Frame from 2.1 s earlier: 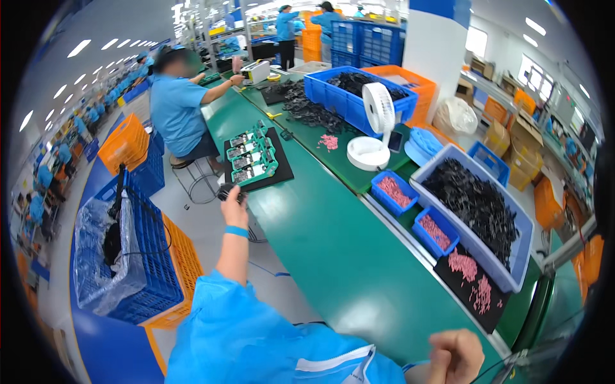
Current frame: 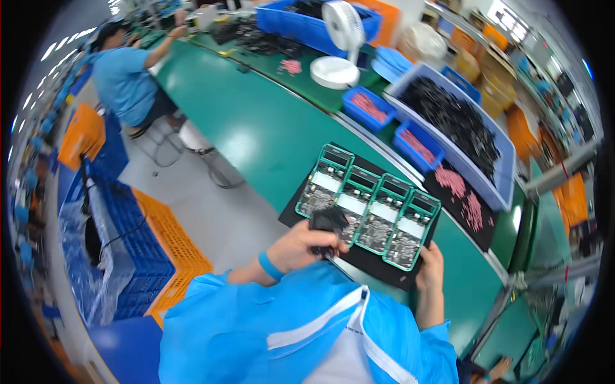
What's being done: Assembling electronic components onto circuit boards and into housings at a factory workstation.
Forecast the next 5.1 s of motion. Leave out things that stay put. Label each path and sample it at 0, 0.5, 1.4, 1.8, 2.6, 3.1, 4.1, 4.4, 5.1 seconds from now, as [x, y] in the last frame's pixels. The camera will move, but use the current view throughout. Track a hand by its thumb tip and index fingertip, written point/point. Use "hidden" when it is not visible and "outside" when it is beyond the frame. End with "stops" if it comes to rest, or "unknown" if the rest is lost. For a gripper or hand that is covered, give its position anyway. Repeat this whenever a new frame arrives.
black tray with four green housings: [365, 213] [420, 259] stops
bunch of black plastic brackets: [329, 228] [402, 239] [373, 222] [339, 211] [374, 236] [383, 243] [382, 235] [394, 248] [402, 250]
black plastic bracket: hidden hidden [400, 244] [381, 251] hidden hidden hidden hidden hidden
black plastic bracket: hidden hidden hidden hidden hidden [410, 258] [400, 275] stops
left hand: [333, 242]/[349, 224] [408, 245]/[409, 242] [375, 227]/[382, 221] [339, 211]/[345, 207] [379, 246]/[382, 237] [389, 258]/[393, 246] [379, 239]/[390, 235] [396, 260]/[405, 249] [406, 260]/[411, 255]
right hand: [415, 244]/[414, 233] [467, 290]/[471, 286] [410, 258]/[411, 251] [394, 260]/[389, 254] [389, 259]/[392, 250] [411, 267]/[416, 261] [407, 285]/[405, 274] [411, 285]/[415, 274] [434, 292]/[434, 286]

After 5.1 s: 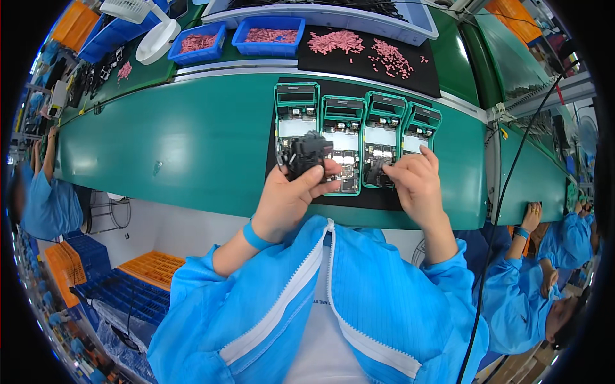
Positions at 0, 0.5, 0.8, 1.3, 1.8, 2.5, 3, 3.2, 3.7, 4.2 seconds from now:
bunch of black plastic brackets: [306, 156] [301, 154] [328, 158] [334, 173] [214, 139] [215, 139] [216, 139] [218, 138] [209, 139] [170, 141]
black plastic bracket: hidden hidden hidden [395, 187] [419, 177] stops
left hand: [317, 166]/[325, 153] [295, 153]/[315, 145] [336, 166]/[346, 153] [339, 184]/[348, 164] [221, 141]/[222, 127] [221, 141]/[220, 126] [226, 140]/[223, 127] [229, 140]/[226, 127] [218, 141]/[215, 128] [172, 142]/[176, 133]
right hand: [397, 175]/[390, 169] [394, 176]/[381, 170] [387, 182]/[382, 171] [384, 195]/[389, 184] [428, 183]/[421, 176] [452, 164]/[445, 154] [450, 144]/[439, 149] [449, 142]/[441, 150] [435, 146]/[439, 139] [461, 156]/[472, 149]

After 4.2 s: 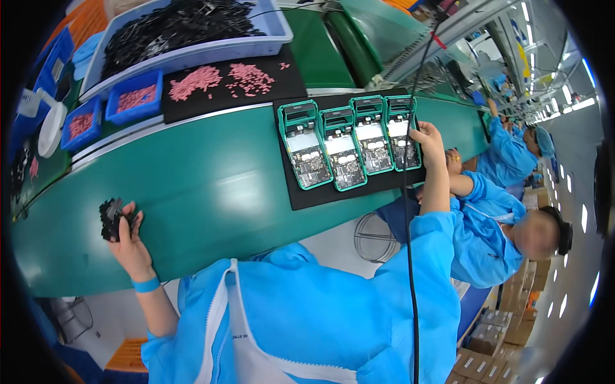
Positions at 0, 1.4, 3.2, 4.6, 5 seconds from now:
black tray with four green housings: [351, 146] [320, 141] hidden hidden hidden
bunch of black plastic brackets: [115, 219] [75, 206] [129, 134] hidden [118, 132]
left hand: [120, 219]/[119, 206] [60, 214]/[73, 186] [131, 135]/[136, 130] [129, 131]/[134, 130] [126, 134]/[133, 134]
right hand: [409, 131]/[412, 124] [371, 121]/[376, 111] [91, 66]/[101, 50] [119, 51]/[114, 39] [126, 29]/[123, 24]

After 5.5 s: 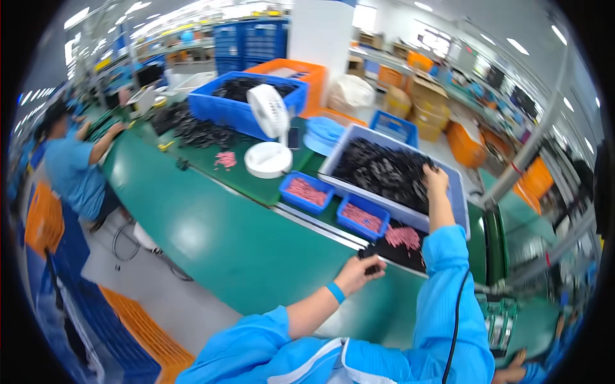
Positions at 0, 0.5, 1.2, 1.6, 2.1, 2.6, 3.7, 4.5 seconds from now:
black tray with four green housings: [111, 140] [111, 140] [111, 140] [111, 140] [111, 140] [164, 184] [181, 220] [229, 268]
bunch of black plastic brackets: [369, 260] [367, 261] [370, 274] [362, 263] [194, 228] [152, 224] [191, 274] [247, 346]
handful of black plastic brackets: [429, 170] [425, 212] [380, 273] hidden hidden hidden hidden hidden
left hand: [375, 256]/[376, 259] [371, 255]/[374, 258] [378, 272]/[380, 267] [368, 263]/[369, 254] [197, 222]/[199, 217] [145, 219]/[147, 220] [197, 272]/[192, 261] [253, 352]/[258, 331]
right hand: [421, 166]/[425, 167] [430, 210]/[428, 209] [375, 281]/[389, 267] [386, 278]/[385, 265] [387, 275]/[379, 273] [330, 287]/[329, 286] [290, 275]/[290, 272] [284, 274]/[282, 276]

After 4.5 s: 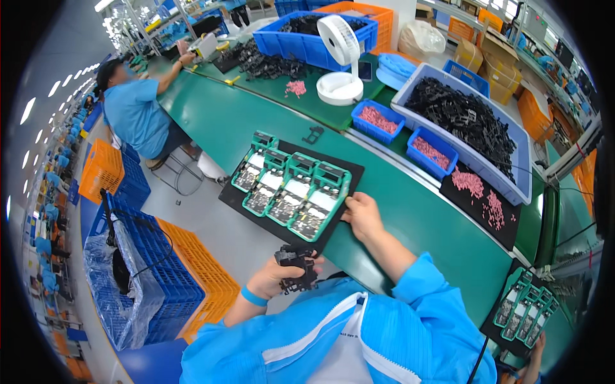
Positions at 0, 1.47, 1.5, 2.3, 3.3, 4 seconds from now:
black tray with four green housings: [291, 189] [448, 257] stops
bunch of black plastic brackets: [297, 267] [410, 244] [410, 244] [369, 225] [405, 241] [407, 246]
black plastic bracket: hidden [426, 241] [426, 240] [411, 249] hidden hidden
left hand: [303, 274]/[312, 253] [417, 260]/[421, 242] [416, 261]/[420, 241] [377, 236]/[380, 213] [413, 247]/[419, 240] [416, 253]/[423, 249]
right hand: [347, 198]/[345, 199] [433, 252]/[434, 245] [434, 251]/[435, 245] [420, 257]/[417, 249] [428, 261]/[434, 262] [448, 270]/[450, 266]

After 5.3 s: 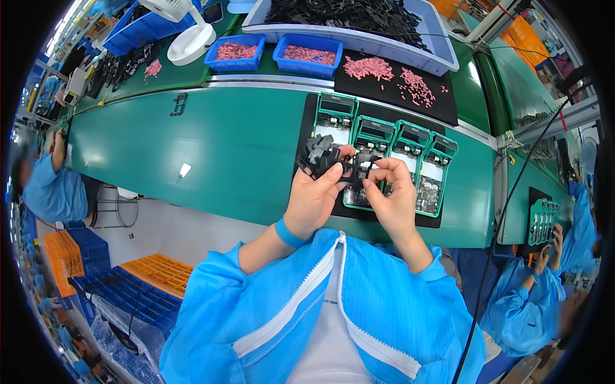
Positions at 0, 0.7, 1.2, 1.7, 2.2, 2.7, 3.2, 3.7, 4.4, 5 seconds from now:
black tray with four green housings: [378, 160] [378, 160] [378, 160] [378, 160] [378, 160] [378, 160] [378, 160] [378, 163] [436, 186] [367, 156]
bunch of black plastic brackets: [323, 157] [316, 157] [324, 162] [356, 181] [344, 171] [242, 143] [245, 142] [243, 142] [179, 119] [154, 98]
black plastic bracket: [362, 167] [400, 195] [398, 194] [397, 194] [397, 194] [397, 194] [397, 194] [397, 194] hidden hidden
black plastic bracket: hidden hidden hidden hidden [400, 163] [424, 200] [427, 201] [427, 201] hidden hidden
black plastic bracket: [179, 104] [179, 104] [179, 104] [179, 104] [179, 104] [179, 104] [179, 104] [179, 104] [179, 104] [148, 106]
left hand: [339, 165]/[341, 144] [320, 158]/[327, 147] [329, 162]/[334, 151] [341, 161]/[365, 164] [343, 165]/[357, 163] [240, 138]/[246, 129] [246, 137]/[247, 128] [244, 137]/[246, 128] [170, 118]/[175, 115] [159, 99]/[159, 98]
right hand: [367, 182]/[378, 165] [413, 198]/[407, 193] [404, 210]/[401, 192] [389, 200]/[386, 189] [414, 173]/[412, 164] [435, 205]/[430, 201] [462, 176]/[456, 171] [437, 173]/[442, 169] [481, 197]/[493, 192] [401, 159]/[409, 151]

